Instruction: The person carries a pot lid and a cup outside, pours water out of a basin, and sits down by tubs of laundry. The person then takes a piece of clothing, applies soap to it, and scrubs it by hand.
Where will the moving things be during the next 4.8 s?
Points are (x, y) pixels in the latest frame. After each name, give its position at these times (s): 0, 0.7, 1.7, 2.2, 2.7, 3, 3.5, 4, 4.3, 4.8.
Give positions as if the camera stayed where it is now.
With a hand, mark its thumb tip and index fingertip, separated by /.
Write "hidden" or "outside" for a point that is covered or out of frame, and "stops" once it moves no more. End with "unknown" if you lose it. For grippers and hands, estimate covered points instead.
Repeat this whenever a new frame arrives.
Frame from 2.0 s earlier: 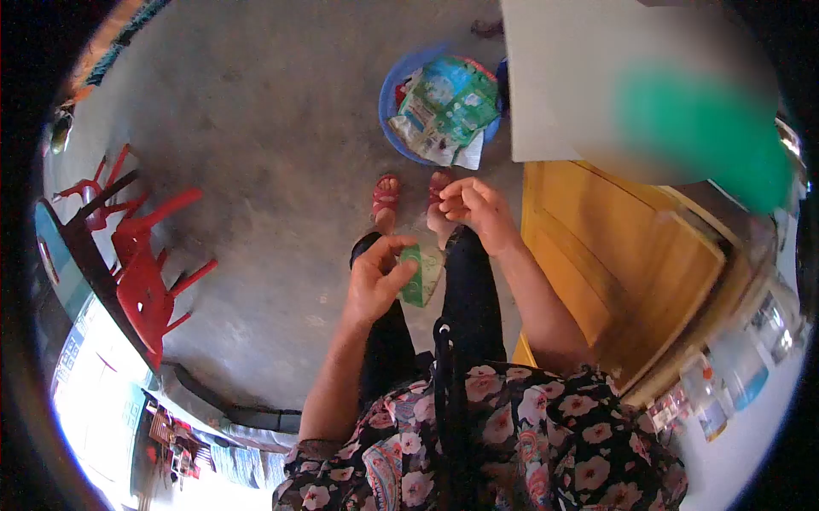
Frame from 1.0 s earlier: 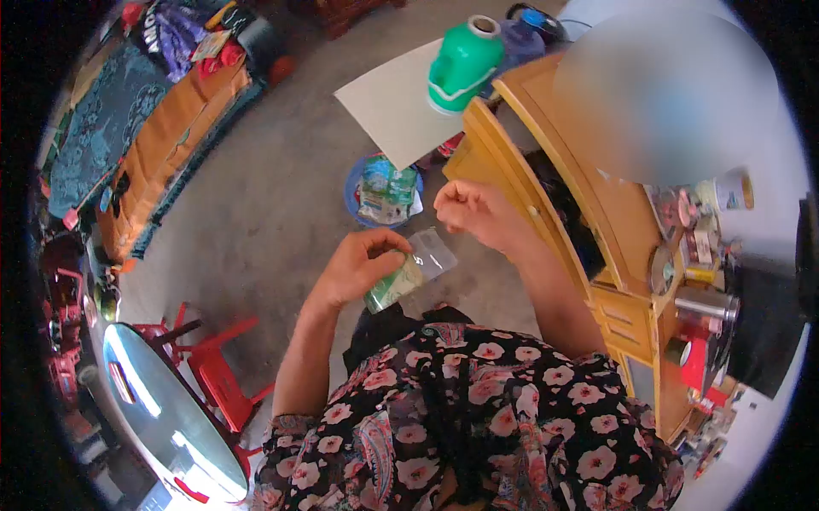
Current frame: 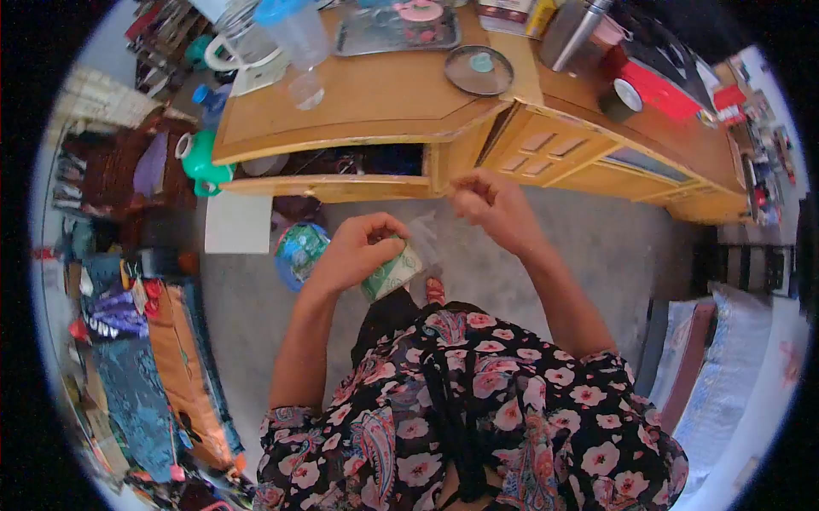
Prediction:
roll of clear tape with green and white core: (392, 271) (417, 160) (547, 4) outside (335, 89) (318, 162) (323, 154) (313, 159) (301, 163) (297, 162)
strip of clear tape: (424, 235) hidden hidden hidden hidden hidden hidden (417, 150) (407, 169) (383, 193)
left hand: (397, 248)/(403, 240) (422, 151)/(437, 133) (562, 18)/(561, 1) outside (309, 96)/(308, 88) (305, 164)/(297, 160) (316, 161)/(302, 154) (316, 174)/(318, 166) (300, 173)/(301, 169) (295, 170)/(300, 166)
right hand: (456, 199)/(454, 188) (479, 140)/(480, 145) (648, 4)/(668, 14) outside outside (477, 32)/(478, 26) (485, 66)/(483, 62) (426, 139)/(428, 140) (415, 158)/(419, 159) (376, 189)/(380, 190)

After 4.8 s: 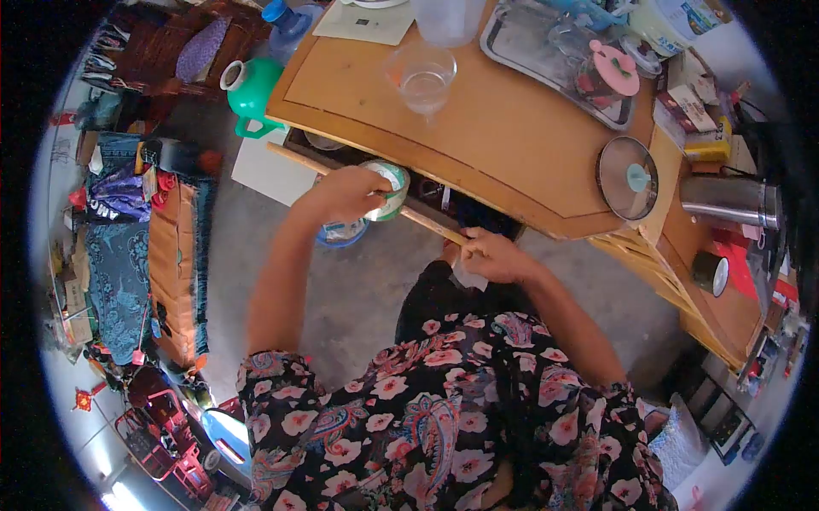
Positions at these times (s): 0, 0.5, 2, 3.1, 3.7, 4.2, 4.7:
strip of clear tape: (470, 272) (459, 263) hidden hidden hidden hidden (672, 198)
left hand: (380, 203)/(386, 193) (393, 196)/(396, 192) (381, 157)/(410, 144) (660, 196)/(659, 170) (649, 192)/(654, 167) (649, 191)/(656, 165) (662, 186)/(668, 158)
right hand: (465, 266)/(467, 262) (465, 271)/(466, 267) (666, 258)/(657, 254) (668, 209)/(665, 205) (655, 203)/(654, 196) (670, 204)/(670, 197) (680, 209)/(676, 197)

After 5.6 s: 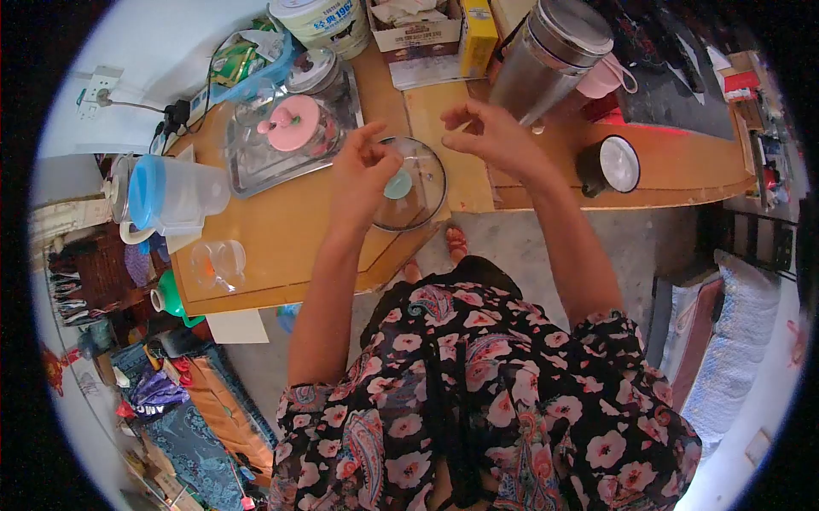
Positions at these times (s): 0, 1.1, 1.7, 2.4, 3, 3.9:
strip of clear tape: (425, 141) (425, 177) (431, 198) (444, 216) (423, 183) (421, 177)
left hand: (398, 157)/(385, 126) (410, 187)/(402, 152) (438, 257)/(419, 214) (432, 228)/(428, 222) (420, 203)/(419, 205) (416, 196)/(412, 198)
right hand: (448, 143)/(448, 119) (449, 165)/(445, 168) (441, 183)/(448, 178) (456, 199)/(461, 197) (430, 168)/(433, 161) (434, 168)/(433, 157)

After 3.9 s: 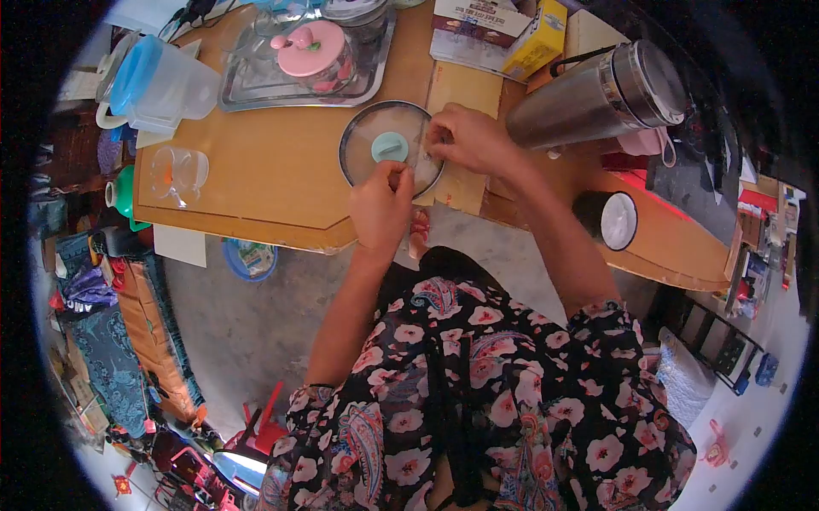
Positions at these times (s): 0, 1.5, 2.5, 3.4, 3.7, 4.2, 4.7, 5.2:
left hand: (408, 172)/(403, 172) (403, 172)/(396, 172) (389, 179)/(384, 174) (397, 183)/(366, 151) (398, 181)/(371, 149) (379, 177)/(368, 148) stops
right hand: (438, 150)/(441, 138) (438, 171)/(433, 150) (422, 204)/(408, 169) (421, 197)/(431, 137) (411, 232)/(415, 173) (391, 253)/(401, 201) (399, 196)/(433, 142) (399, 201)/(423, 146)

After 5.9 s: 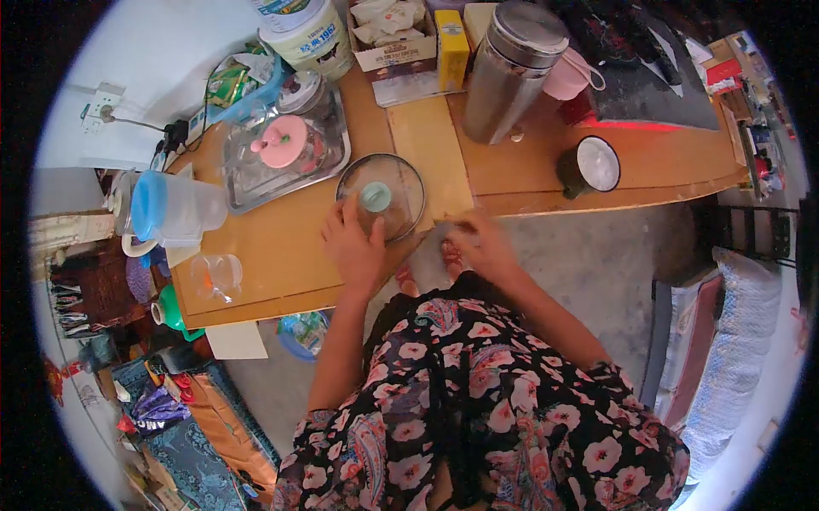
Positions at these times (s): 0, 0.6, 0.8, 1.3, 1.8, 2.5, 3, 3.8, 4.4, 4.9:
glass pot lid with mint knob: (380, 198) (363, 220) (373, 252) (420, 357) (475, 439) (571, 476) (569, 505) outside outside outside
dark green mug with white inside: (589, 167) (589, 167) (589, 167) (589, 167) (586, 182) (473, 485) outside outside outside outside
left hand: (376, 221)/(357, 196) (346, 231)/(341, 227) (352, 264)/(347, 263) (402, 368)/(398, 364) (479, 444)/(473, 445) (573, 479)/(575, 474) (575, 506)/(576, 502) outside outside outside
right hand: (448, 245)/(454, 231) (429, 210)/(434, 159) (463, 248)/(467, 215) (593, 222)/(581, 219) (575, 201)/(568, 204) (491, 473)/(496, 467) outside outside outside outside

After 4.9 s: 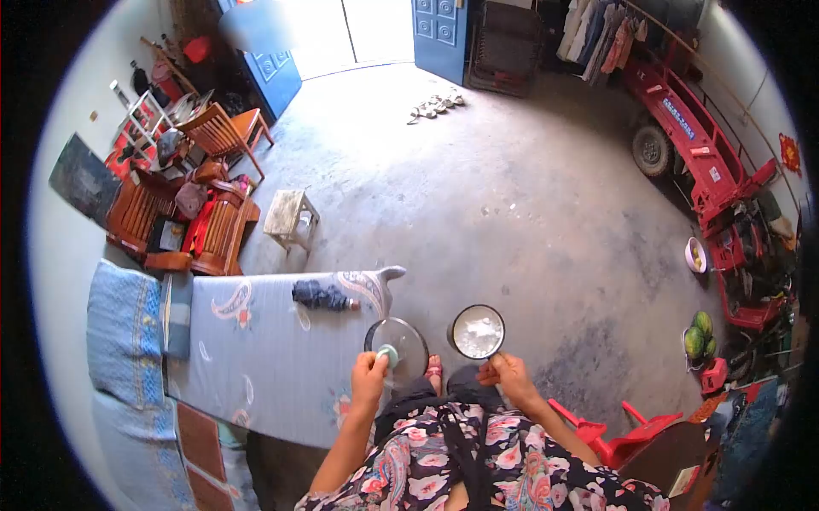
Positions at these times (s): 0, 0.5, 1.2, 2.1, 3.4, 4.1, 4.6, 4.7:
glass pot lid with mint knob: (397, 351) (383, 170) (343, 66) (322, 21) outside outside outside outside
dark green mug with white inside: (476, 332) (440, 138) (380, 45) (349, 18) hidden outside outside outside
mesh door curtain with black center strip: (349, 32) (349, 32) (349, 32) (349, 32) outside hidden hidden hidden
left hand: (385, 359)/(386, 366) (374, 171)/(372, 179) (337, 66)/(335, 69) (319, 21)/(319, 22) outside outside outside outside
right hand: (495, 356)/(485, 366) (455, 156)/(451, 166) (390, 52)/(388, 57) (357, 21)/(357, 24) outside outside outside outside

